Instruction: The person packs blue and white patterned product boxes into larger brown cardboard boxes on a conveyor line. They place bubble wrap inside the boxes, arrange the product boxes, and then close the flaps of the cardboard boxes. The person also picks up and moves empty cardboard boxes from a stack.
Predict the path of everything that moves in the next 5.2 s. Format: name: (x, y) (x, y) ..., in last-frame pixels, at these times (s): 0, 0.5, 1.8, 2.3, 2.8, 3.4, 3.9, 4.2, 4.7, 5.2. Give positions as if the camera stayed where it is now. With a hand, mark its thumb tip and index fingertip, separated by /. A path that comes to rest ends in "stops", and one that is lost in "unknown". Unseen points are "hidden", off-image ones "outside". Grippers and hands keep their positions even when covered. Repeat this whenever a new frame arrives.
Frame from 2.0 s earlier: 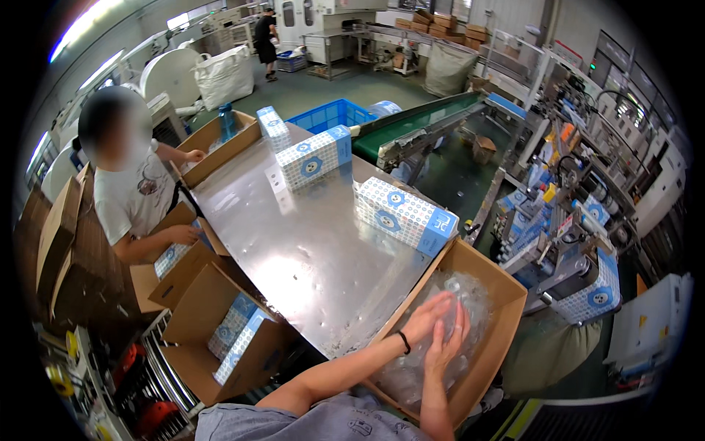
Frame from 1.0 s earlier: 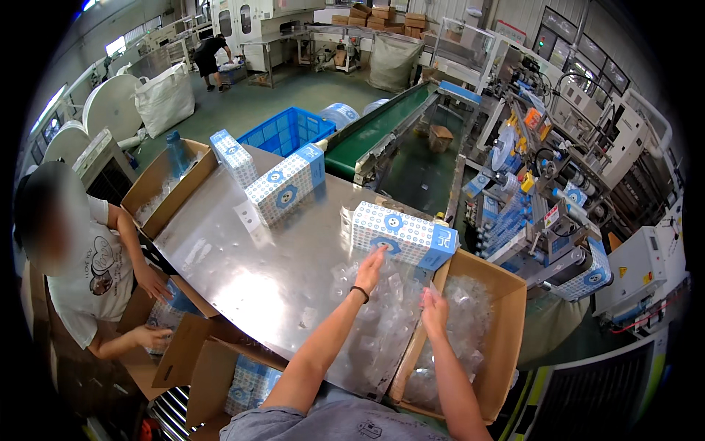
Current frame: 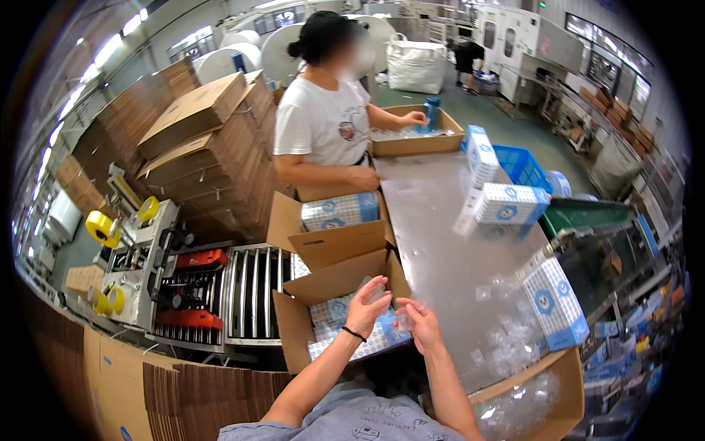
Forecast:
small clear plastic piece: (372, 291) (338, 297) hidden hidden hidden hidden hidden hidden hidden hidden
small clear plastic piece: (403, 319) (372, 316) hidden hidden hidden hidden hidden hidden hidden hidden
left hand: (388, 299)/(382, 278) (346, 303)/(339, 284) (310, 339)/(294, 333) (312, 331)/(306, 324) (296, 322)/(294, 320) (302, 373)/(301, 370) (288, 376)/(287, 371) (185, 340)/(179, 330) unknown
right hand: (408, 306)/(400, 300) (366, 303)/(370, 292) unknown

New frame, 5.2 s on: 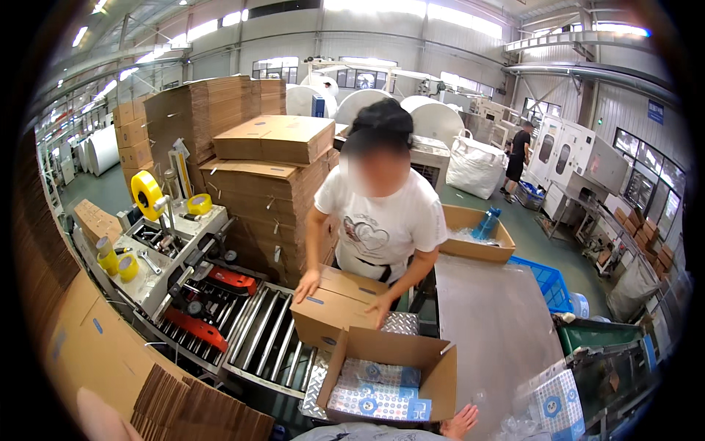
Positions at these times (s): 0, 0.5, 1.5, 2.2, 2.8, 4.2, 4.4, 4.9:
right hand: (454, 409)/(470, 403) (452, 412)/(469, 406) (448, 411)/(467, 404) (437, 410)/(450, 399) (438, 409)/(452, 400) (435, 400)/(451, 393) (442, 411)/(459, 405) (451, 413)/(470, 406)

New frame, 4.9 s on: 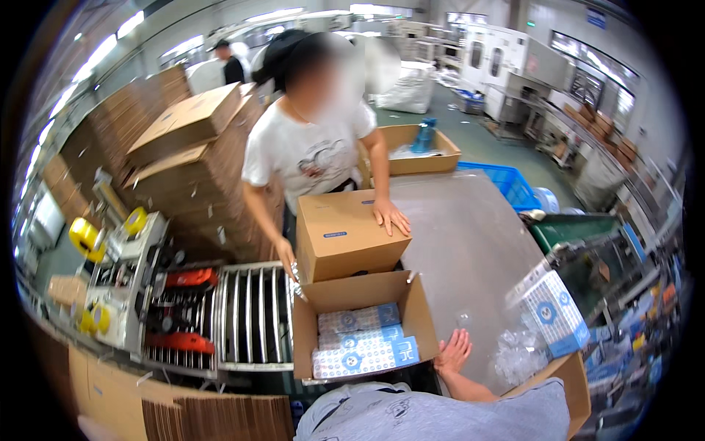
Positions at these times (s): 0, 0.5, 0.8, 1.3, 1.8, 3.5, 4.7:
right hand: (443, 343)/(459, 331) (440, 346)/(457, 333) (439, 346)/(457, 333) (442, 346)/(459, 333) (441, 346)/(458, 333) (441, 340)/(457, 329) (412, 340)/(421, 323)

